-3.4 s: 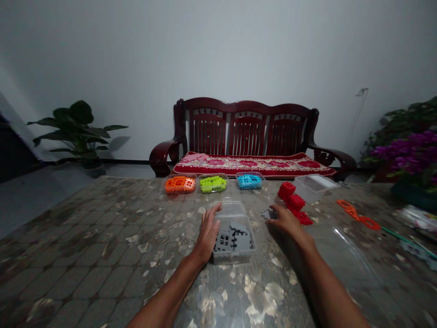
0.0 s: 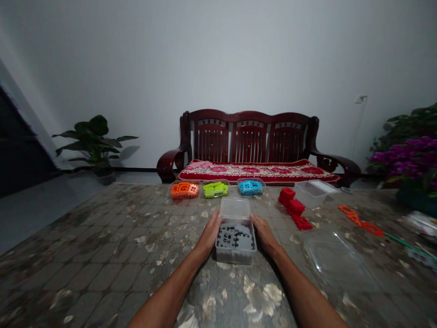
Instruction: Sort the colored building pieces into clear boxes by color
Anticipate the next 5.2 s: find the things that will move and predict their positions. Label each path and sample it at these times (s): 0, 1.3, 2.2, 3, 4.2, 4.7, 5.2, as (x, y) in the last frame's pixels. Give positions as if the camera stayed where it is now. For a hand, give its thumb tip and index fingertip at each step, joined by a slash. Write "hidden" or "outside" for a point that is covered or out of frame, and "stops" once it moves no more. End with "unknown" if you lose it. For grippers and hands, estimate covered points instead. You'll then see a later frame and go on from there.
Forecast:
clear lidded box of gray pieces: (236, 241) (236, 240) (228, 234) (225, 233) (249, 203) (245, 194) (243, 190)
clear box of blue pieces: (250, 188) (250, 188) (250, 188) (249, 186) (265, 187) stops

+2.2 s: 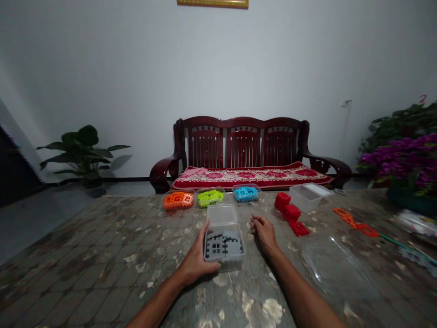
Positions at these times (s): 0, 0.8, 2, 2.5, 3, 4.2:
clear lidded box of gray pieces: (224, 247) (221, 246) (244, 212) (241, 203) (239, 198) (239, 197)
clear box of blue pieces: (246, 194) (245, 193) (261, 192) stops
left hand: (221, 267)/(208, 221) (212, 267)/(204, 225) (242, 226)/(231, 201) (234, 213)/(230, 204) (229, 212)/(228, 204) (242, 250)/(243, 234)

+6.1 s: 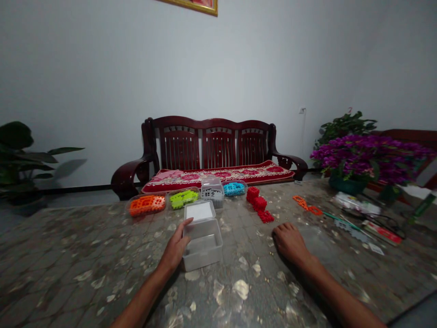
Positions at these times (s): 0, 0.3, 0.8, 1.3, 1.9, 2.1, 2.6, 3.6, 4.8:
flat cluster of red pieces: (266, 216) (264, 215) (258, 220) (247, 235) (239, 257) stops
stack of red pieces: (259, 204) (259, 204) (259, 204) (259, 204) (259, 204) (259, 204) (247, 213) (235, 225) (235, 225)
left hand: (189, 238)/(193, 220) (190, 234)/(189, 220) (189, 231)/(190, 221) (187, 230)/(185, 219) stops
right hand: (277, 236)/(275, 238) (267, 217)/(268, 216) (260, 224)/(260, 220) (249, 237)/(247, 224) (254, 208)/(271, 197) (255, 208)/(268, 199) (245, 219)/(252, 206) (253, 214)/(250, 209) (248, 215)/(246, 212)

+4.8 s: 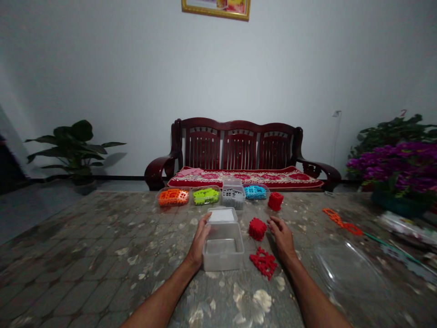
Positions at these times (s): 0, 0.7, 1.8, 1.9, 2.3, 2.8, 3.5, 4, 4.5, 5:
solid red square piece: hidden (257, 224) (259, 221) (249, 223) (221, 248) stops
red openwork building piece: hidden hidden hidden hidden hidden (257, 225) (258, 226) (231, 245) (226, 248) (226, 248)
right hand: (271, 221)/(269, 218) (256, 229)/(259, 219) (259, 227)/(262, 214) (249, 231)/(251, 217) (241, 229)/(237, 219) (253, 229)/(256, 217) (256, 228)/(259, 214) (237, 244)/(233, 220) (255, 228)/(256, 216) (257, 231)/(257, 217)

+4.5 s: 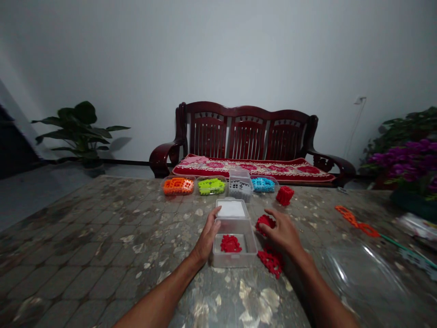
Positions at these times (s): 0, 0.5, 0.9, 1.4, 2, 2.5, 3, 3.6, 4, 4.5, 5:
clear box with white-labeled lid: (234, 243) (234, 243) (234, 243) (234, 243) (234, 243) (234, 243) (238, 243) (238, 221) (241, 221) (233, 221) (225, 238)
solid red square piece: (265, 221) (265, 223) (256, 217) (232, 244) (232, 244) (232, 244) hidden hidden hidden hidden hidden
red openwork building piece: hidden hidden hidden hidden (264, 221) (266, 219) (237, 245) hidden hidden hidden hidden
left hand: (220, 220)/(220, 208) (219, 220)/(220, 209) (218, 218)/(220, 208) (216, 219)/(218, 209) (226, 239)/(231, 218) (225, 238)/(231, 221) (223, 238)/(230, 219) (222, 232)/(226, 216) (227, 227)/(231, 212) (210, 213)/(214, 199) (215, 207)/(217, 195)
right hand: (263, 223)/(265, 211) (265, 226)/(265, 212) (253, 224)/(251, 204) (251, 217)/(244, 209) (265, 230)/(262, 213) (268, 224)/(265, 208) (256, 236)/(244, 218) (265, 230)/(262, 212) (254, 211)/(253, 196) (249, 210)/(242, 206) (243, 232)/(243, 234)

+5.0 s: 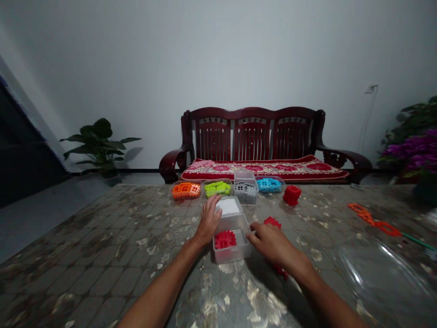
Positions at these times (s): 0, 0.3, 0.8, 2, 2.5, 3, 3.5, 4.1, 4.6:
red square building piece: hidden (272, 222) (270, 224) (238, 241) (238, 241) (238, 241) hidden hidden hidden
red window-pattern piece: hidden hidden hidden (270, 223) (270, 224) (251, 215) (238, 236) stops
red open-frame piece: hidden hidden hidden hidden hidden hidden hidden (269, 225) (253, 214)
left hand: (220, 209)/(222, 197) (219, 216)/(222, 204) (224, 231)/(227, 213) (222, 231)/(225, 214) (222, 231)/(225, 214) (222, 231)/(225, 214) (220, 230)/(223, 213) stops
right hand: (249, 233)/(249, 235) (246, 233)/(248, 242) (274, 226)/(272, 212) (270, 222)/(264, 211) (275, 230)/(271, 221) (256, 223)/(250, 205) (263, 222)/(254, 211) (278, 233)/(271, 223) (260, 223)/(252, 206)

